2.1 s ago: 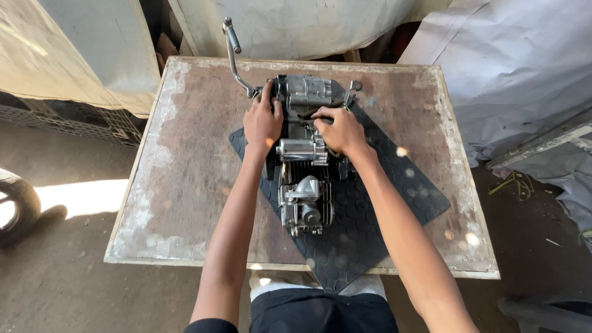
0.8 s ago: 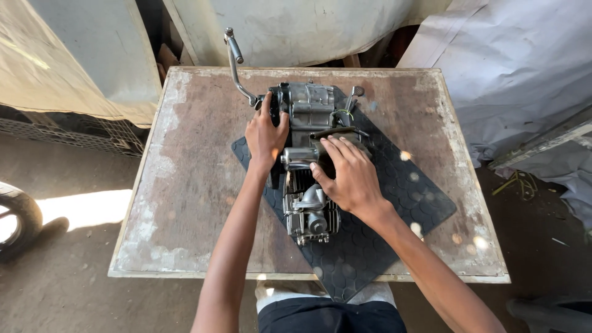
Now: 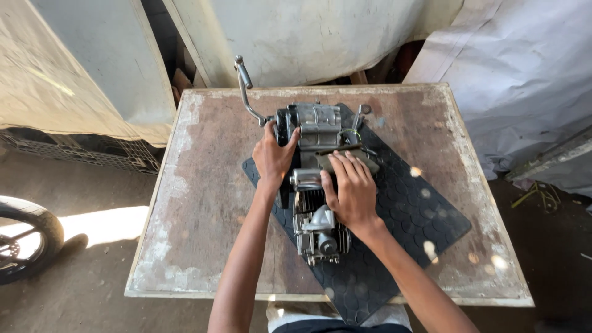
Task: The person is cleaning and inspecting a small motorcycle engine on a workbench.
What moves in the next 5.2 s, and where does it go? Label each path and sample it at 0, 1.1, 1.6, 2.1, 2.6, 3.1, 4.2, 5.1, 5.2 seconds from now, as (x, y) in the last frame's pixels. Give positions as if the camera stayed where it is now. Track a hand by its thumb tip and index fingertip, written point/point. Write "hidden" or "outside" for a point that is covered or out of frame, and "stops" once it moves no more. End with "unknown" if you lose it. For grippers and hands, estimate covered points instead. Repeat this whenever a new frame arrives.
left hand: (300, 131)/(275, 123) (292, 130)/(276, 130) (290, 128)/(275, 127) (288, 129)/(274, 126) (288, 131)/(273, 131) (281, 135)/(265, 126) (297, 140)/(292, 122) stops
right hand: (323, 171)/(330, 154) (327, 170)/(332, 155) (318, 163)/(323, 150) (322, 154)/(326, 159) (339, 168)/(341, 164) (340, 158)/(340, 155) (325, 153)/(333, 154) (342, 173)/(345, 159) (337, 172)/(340, 160)

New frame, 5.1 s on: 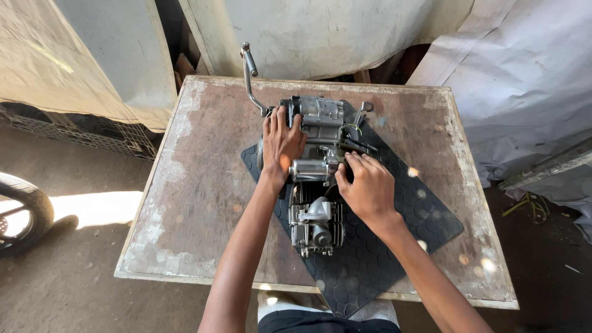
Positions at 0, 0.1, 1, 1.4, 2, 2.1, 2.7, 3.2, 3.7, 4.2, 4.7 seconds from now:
dark olive cleaning cloth: (348, 164) (345, 166) (350, 167) (339, 155) (352, 169) (351, 167) (342, 160) (353, 172) (341, 157) (352, 171) (335, 156)
left hand: (298, 131)/(295, 117) (298, 131)/(294, 113) (307, 136)/(298, 110) (313, 143)/(304, 118) (313, 146)/(301, 123) stops
right hand: (343, 167)/(347, 153) (338, 166)/(341, 154) (336, 180)/(339, 155) (324, 160)/(331, 146) (345, 182)/(348, 157) (344, 182)/(349, 156) (324, 164)/(336, 147) (347, 182)/(350, 158) (325, 165)/(333, 146) (341, 191)/(347, 158) (309, 167)/(324, 145)

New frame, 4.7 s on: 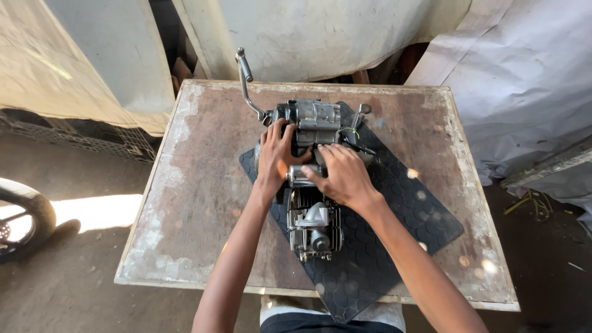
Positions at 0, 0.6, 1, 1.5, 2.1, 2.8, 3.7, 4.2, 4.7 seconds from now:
dark olive cleaning cloth: (329, 157) (336, 169) (331, 157) (338, 172) (341, 175) (332, 160) (334, 167) (331, 157) (338, 178)
left hand: (310, 150)/(294, 128) (312, 150)/(293, 129) (311, 151)/(293, 125) (320, 157)/(294, 125) (321, 157)/(295, 125) (316, 161)/(294, 124) (319, 155)/(294, 125) (313, 150)/(293, 126) (315, 152)/(293, 126)
right hand: (303, 169)/(319, 147) (326, 180)/(330, 159) (313, 159)/(318, 147) (334, 182)/(336, 158) (349, 171)/(336, 154) (321, 166)/(320, 152) (336, 172)/(328, 155) (318, 152)/(316, 146) (342, 180)/(339, 158)

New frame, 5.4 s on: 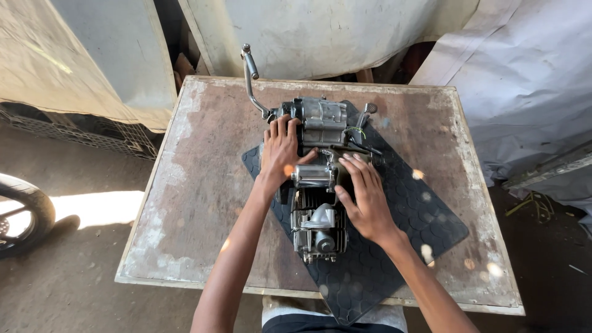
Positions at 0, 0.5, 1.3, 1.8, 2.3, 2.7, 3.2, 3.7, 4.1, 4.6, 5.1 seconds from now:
dark olive cleaning cloth: (346, 168) (338, 152) (337, 151) (351, 173) (349, 169) (351, 170) (366, 156) (362, 163) (358, 160) (362, 157) (349, 158)
left hand: (317, 151)/(297, 124) (314, 151)/(298, 123) (317, 150)/(299, 122) (318, 151)/(300, 125) (307, 145)/(300, 131) (365, 168)/(360, 157) (384, 180)/(348, 147) (371, 184)/(343, 156) (368, 186)/(352, 150) (370, 180)/(343, 150) (374, 196)/(349, 152)
right hand: (337, 184)/(339, 158) (320, 151)/(330, 134) (318, 149)/(328, 133) (337, 195)/(344, 165) (330, 184)/(340, 157) (334, 186)/(340, 154) (373, 196)/(380, 178) (368, 201)/(373, 180) (366, 203)/(369, 178) (365, 199)/(370, 178) (362, 205)/(368, 179)

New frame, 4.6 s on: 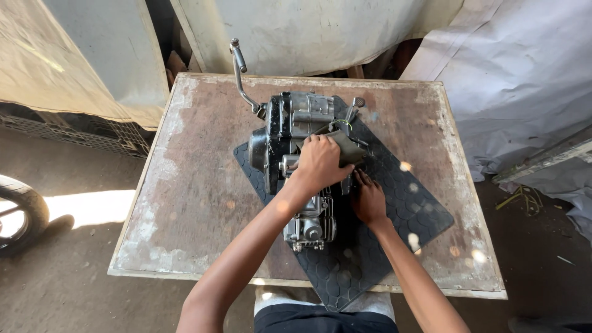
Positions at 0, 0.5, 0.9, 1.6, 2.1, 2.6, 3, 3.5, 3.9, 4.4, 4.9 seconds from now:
dark olive cleaning cloth: (344, 148) (331, 149) (333, 149) (343, 154) (324, 152) (342, 153) (317, 148) (313, 149) (331, 153) (288, 171) (292, 171)
left hand: (352, 170)/(325, 141) (355, 185)/(331, 143) (353, 181)/(331, 141) (337, 174)/(339, 142) (334, 164)/(341, 152) (336, 167)/(338, 138) (346, 141)/(347, 141) (336, 147)/(333, 142) (333, 172)/(328, 148) (292, 186)/(296, 159) (294, 176)/(299, 160)
right hand: (350, 191)/(355, 171) (348, 197)/(353, 172) (346, 195)/(354, 171) (356, 193)/(354, 184) (354, 189)/(354, 191) (355, 190)/(356, 189) (355, 189)/(356, 185) (353, 191)/(355, 182) (353, 194)/(353, 177) (349, 193)/(352, 176) (347, 190)/(353, 180)

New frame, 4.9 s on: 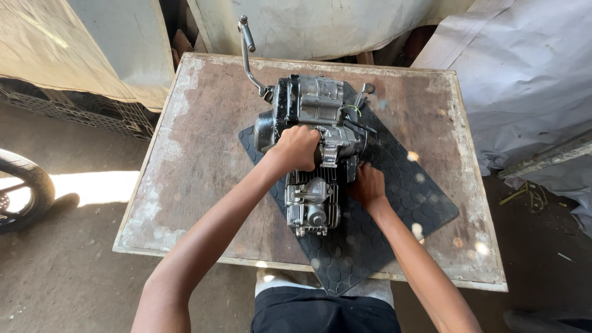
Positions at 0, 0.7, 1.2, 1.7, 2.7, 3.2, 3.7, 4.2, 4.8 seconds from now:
dark olive cleaning cloth: (301, 155) (288, 162) (294, 159) (300, 157) (293, 154) (288, 163) (273, 141) (323, 136) (343, 138)
left hand: (303, 161)/(308, 144) (307, 178)/(302, 148) (304, 171)/(303, 152) (300, 155)/(303, 145) (302, 170)/(311, 142) (317, 179)/(305, 164) (306, 126)/(284, 135) (353, 136)/(349, 121) (295, 107)/(298, 88)
right hand: (355, 177)/(361, 168) (347, 182)/(362, 166) (345, 183)/(363, 169) (343, 186)/(362, 170) (354, 180)/(360, 166) (362, 177)/(361, 167) (362, 176)/(364, 165) (365, 174)/(365, 161) (388, 153)/(383, 143)

